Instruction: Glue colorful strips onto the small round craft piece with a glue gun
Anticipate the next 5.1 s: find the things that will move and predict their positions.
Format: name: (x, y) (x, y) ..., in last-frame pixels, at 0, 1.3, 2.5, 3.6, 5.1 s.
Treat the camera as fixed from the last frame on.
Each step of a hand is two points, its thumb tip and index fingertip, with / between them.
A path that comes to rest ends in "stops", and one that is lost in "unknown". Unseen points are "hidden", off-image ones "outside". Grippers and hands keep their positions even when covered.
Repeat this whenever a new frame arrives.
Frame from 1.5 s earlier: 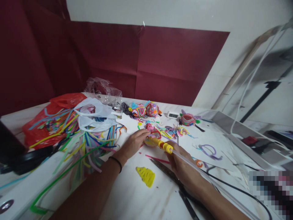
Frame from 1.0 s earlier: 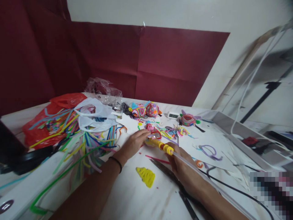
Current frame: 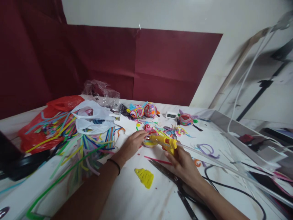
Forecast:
yellow glue gun: (166, 142) (167, 143) (198, 156) stops
right hand: (166, 152)/(168, 153) (169, 152)/(167, 147) (165, 138)/(161, 135) (151, 132)/(147, 134) (156, 133)/(150, 134)

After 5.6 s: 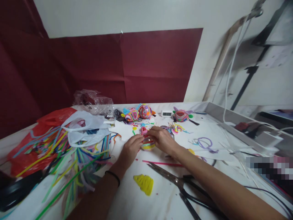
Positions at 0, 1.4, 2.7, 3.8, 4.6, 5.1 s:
right hand: (152, 136)/(145, 137) (149, 135)/(148, 136) (149, 137)/(149, 138) (146, 139)/(148, 137) (150, 141)/(147, 138) (151, 145)/(146, 138)

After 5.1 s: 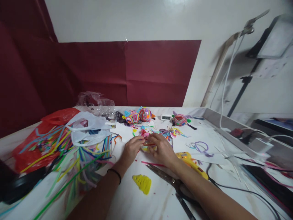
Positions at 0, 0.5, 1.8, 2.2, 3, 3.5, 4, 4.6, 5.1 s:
right hand: (150, 147)/(146, 139) (150, 147)/(146, 143) (151, 147)/(144, 144) stops

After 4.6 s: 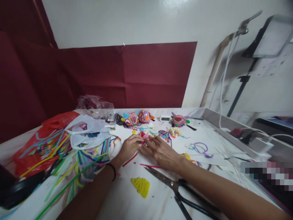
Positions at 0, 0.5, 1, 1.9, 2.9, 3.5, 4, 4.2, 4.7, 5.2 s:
right hand: (150, 153)/(142, 146) (151, 154)/(142, 147) (154, 147)/(146, 139) (154, 145)/(151, 138) (154, 146)/(149, 142) (153, 148)/(149, 143) stops

